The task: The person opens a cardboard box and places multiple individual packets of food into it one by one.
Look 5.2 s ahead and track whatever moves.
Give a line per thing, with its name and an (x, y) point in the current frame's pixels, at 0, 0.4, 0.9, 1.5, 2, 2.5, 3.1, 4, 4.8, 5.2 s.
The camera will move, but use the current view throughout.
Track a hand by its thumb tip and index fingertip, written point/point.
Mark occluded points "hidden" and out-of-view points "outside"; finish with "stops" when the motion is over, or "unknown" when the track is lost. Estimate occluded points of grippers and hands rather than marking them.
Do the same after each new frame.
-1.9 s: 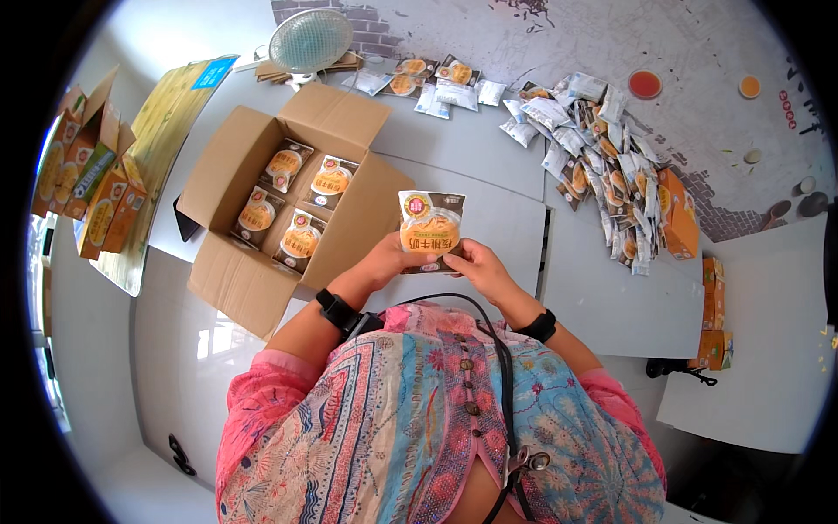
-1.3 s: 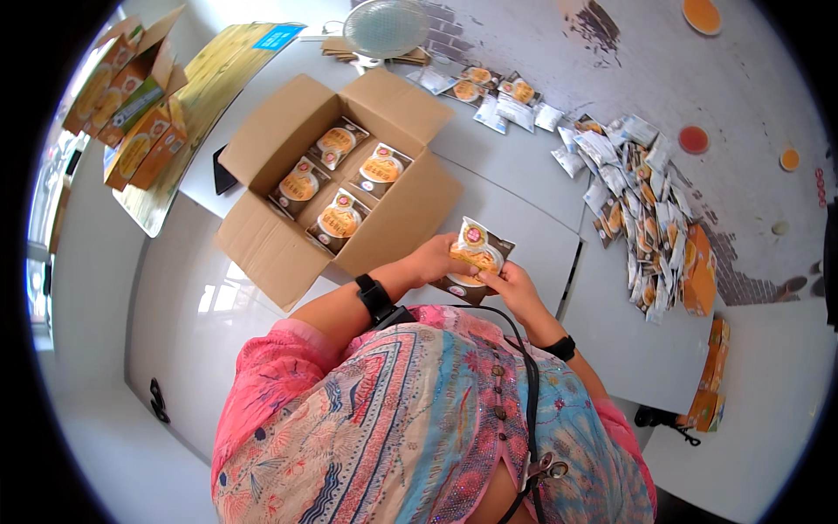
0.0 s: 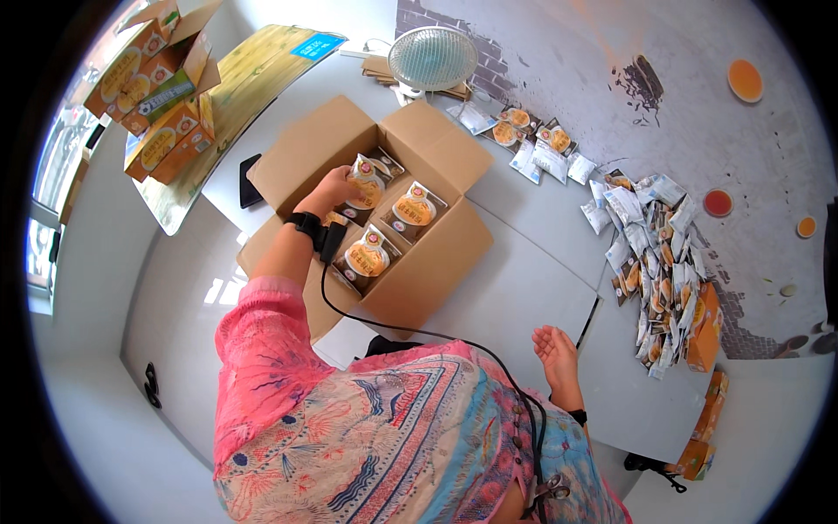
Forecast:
brown and white food packet: (363, 190) (379, 170) (382, 170) (374, 171) stops
brown and white food packet: (623, 206) (623, 206) (623, 206) (623, 206) (623, 206) (623, 206) (613, 205) (564, 279) (522, 298) (509, 309)
left hand: (364, 197)/(362, 178) (371, 178)/(374, 158) (369, 173)/(372, 159) (431, 238)/(427, 207) (418, 239)/(408, 219) (414, 240)/(401, 220) (421, 243)/(407, 229) (452, 243)/(454, 219) (499, 322)/(506, 300) (499, 305)/(500, 290)
right hand: (557, 330)/(546, 329) (557, 336)/(547, 336) (550, 336)/(541, 336) (537, 326)/(526, 326) (553, 299)/(543, 300) (611, 223)/(622, 213) (613, 217)/(619, 201) (569, 292)/(547, 276) (508, 323)/(517, 294) (511, 325)/(509, 308)

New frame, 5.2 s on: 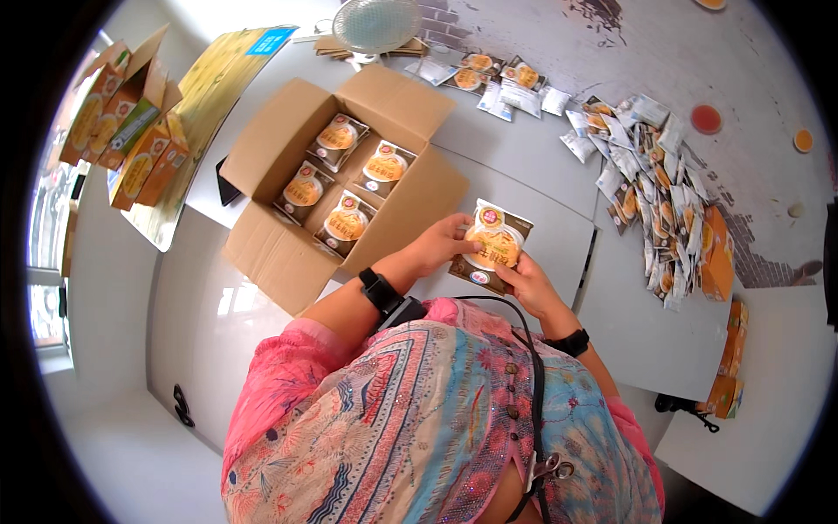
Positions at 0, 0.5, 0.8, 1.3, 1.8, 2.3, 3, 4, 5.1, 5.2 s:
brown and white food packet: (491, 245) (471, 249) (392, 200) (306, 184) (307, 187) (299, 187) stops
brown and white food packet: (672, 131) (672, 131) (672, 131) (672, 131) (672, 131) (672, 131) (672, 131) (669, 129) (559, 230) (554, 232)
left hand: (480, 243)/(481, 229) (474, 251)/(479, 223) (397, 205)/(394, 173) (303, 191)/(299, 161) (297, 184)/(296, 165) (356, 177)/(352, 155) (394, 188)/(380, 167) (379, 197)/(361, 176) (406, 185)/(396, 159) (406, 185)/(398, 158)
right hand: (498, 263)/(495, 246) (491, 278)/(486, 248) (528, 262)/(520, 244) (547, 265)/(539, 253) (544, 266)/(536, 257) (528, 260)/(520, 255) (580, 211)/(572, 211) (648, 134)/(675, 136) (566, 234)/(547, 228) (562, 237)/(542, 230)

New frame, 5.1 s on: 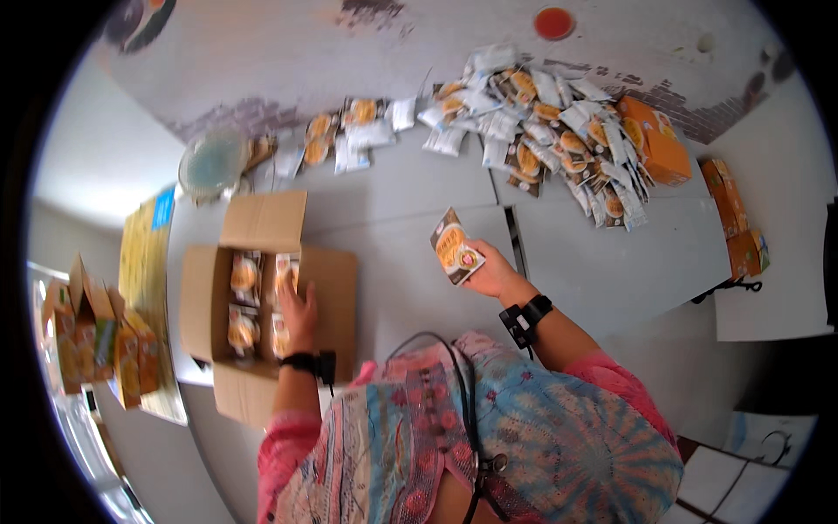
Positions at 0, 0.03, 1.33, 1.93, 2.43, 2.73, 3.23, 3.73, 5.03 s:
brown and white food packet: (456, 246) (450, 252) (385, 312) (372, 323) (257, 327) (283, 344) (291, 340) (283, 343) (283, 343)
left hand: (311, 286)/(290, 270) (309, 287)/(290, 270) (390, 315)/(387, 304) (384, 319)/(380, 301) (264, 322)/(259, 309) (288, 343)/(285, 330) (295, 340)/(285, 330) (286, 320)/(270, 304) (308, 302)/(289, 294)
right hand: (469, 242)/(450, 246) (465, 248)/(445, 253) (413, 305)/(410, 302) (414, 312)/(408, 315) (481, 272)/(470, 275) (479, 273)/(468, 276) (476, 279)/(466, 282) (460, 280)/(451, 284) (458, 101)/(450, 104)

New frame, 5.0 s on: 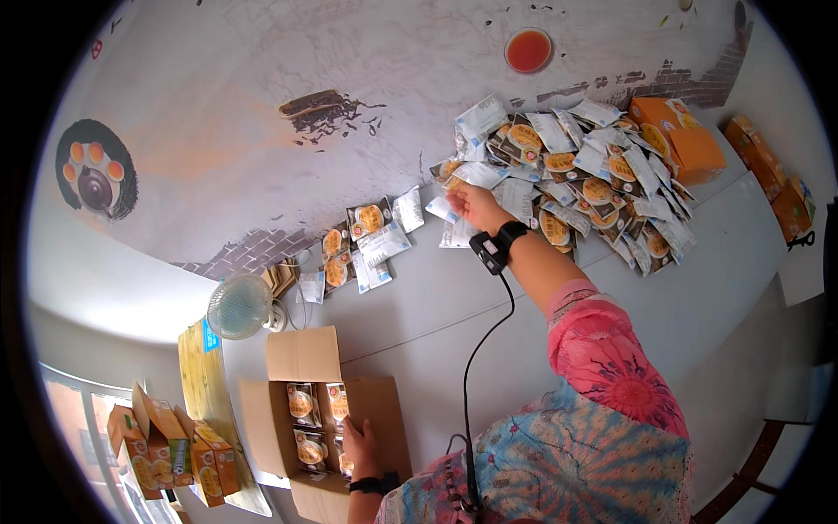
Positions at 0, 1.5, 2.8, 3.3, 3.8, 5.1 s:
brown and white food packet: (453, 191) (469, 293) (438, 424) (447, 428) (447, 437) (451, 430)
left hand: (366, 422)/(347, 417) (373, 418)/(358, 415) (438, 442)/(431, 418) (448, 442)/(440, 420) (437, 433)/(439, 424) (435, 440)/(448, 432)
right hand: (458, 184)/(451, 189) (486, 293)/(479, 306) (461, 425)/(453, 428) (453, 443)/(448, 423) (454, 454)/(449, 429) (466, 402)/(460, 405)

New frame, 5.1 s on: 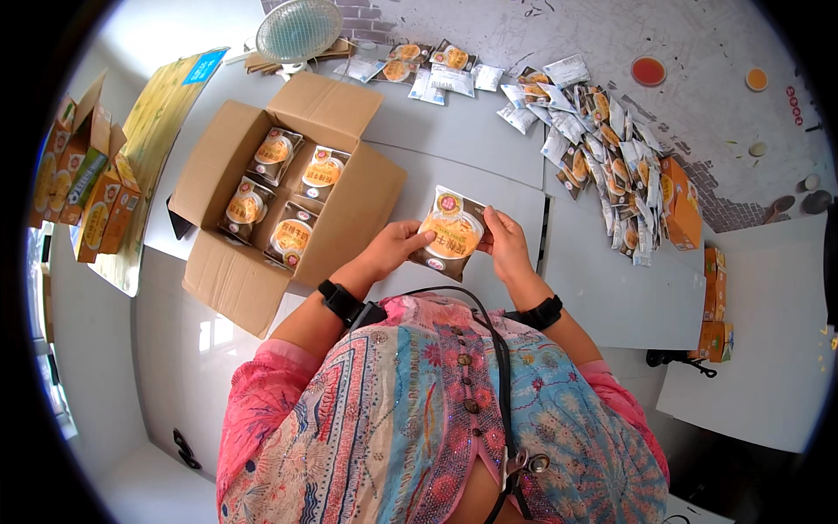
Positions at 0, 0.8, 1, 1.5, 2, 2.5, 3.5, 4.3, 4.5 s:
brown and white food packet: (450, 233) (438, 230) (438, 232) (433, 233) (329, 160) (319, 175) (322, 168) stops
left hand: (434, 232)/(438, 238) (436, 239)/(434, 221) (435, 239)/(433, 220) (432, 238)/(432, 216) (326, 166)/(326, 146) (313, 178)/(311, 165) (325, 175)/(321, 157) (348, 216)/(343, 177) (348, 220)/(341, 180)
right hand: (490, 209)/(473, 214) (453, 256)/(455, 220) (452, 256)/(452, 221) (447, 259)/(452, 221) (478, 252)/(483, 225) (492, 256)/(493, 240) (475, 257)/(474, 246) (525, 177)/(518, 179) (552, 134)/(545, 136)

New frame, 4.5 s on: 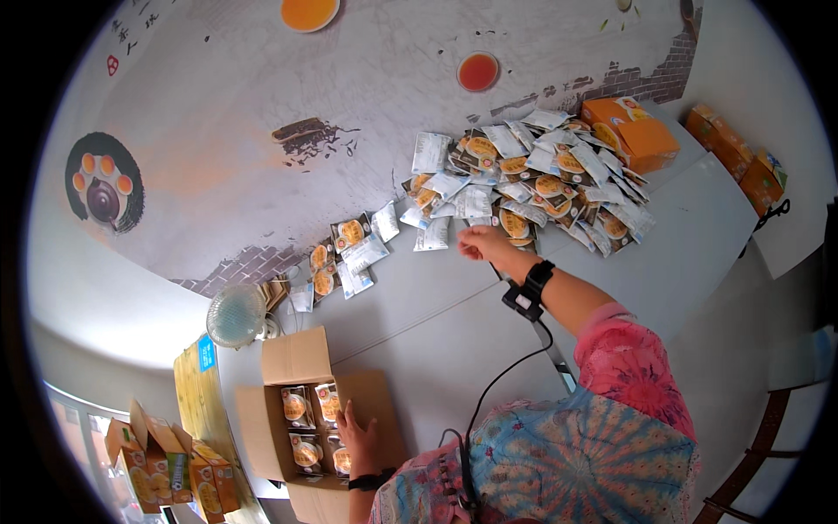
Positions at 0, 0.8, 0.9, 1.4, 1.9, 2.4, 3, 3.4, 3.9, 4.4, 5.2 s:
brown and white food packet: (431, 152) (409, 166) (410, 167) (412, 192) (439, 302) (419, 400) (416, 423) (434, 425) (388, 433) (306, 444) (309, 443)
left hand: (375, 424)/(348, 403) (376, 432)/(349, 411) (376, 431)/(349, 410) (377, 430)/(350, 410) (368, 418)/(349, 405) (393, 402)/(419, 397) (415, 431)/(408, 401) (432, 436)/(430, 406) (389, 439)/(384, 412) (308, 448)/(295, 435) (298, 448)/(290, 435)
right hand: (460, 236)/(459, 240) (418, 164)/(424, 149) (416, 164)/(423, 150) (418, 191)/(420, 189) (459, 297)/(451, 295) (445, 411)/(426, 408) (452, 399)/(445, 385) (460, 392)/(461, 396) (461, 387)/(459, 392) (489, 368)/(485, 373) (488, 374)/(485, 380)

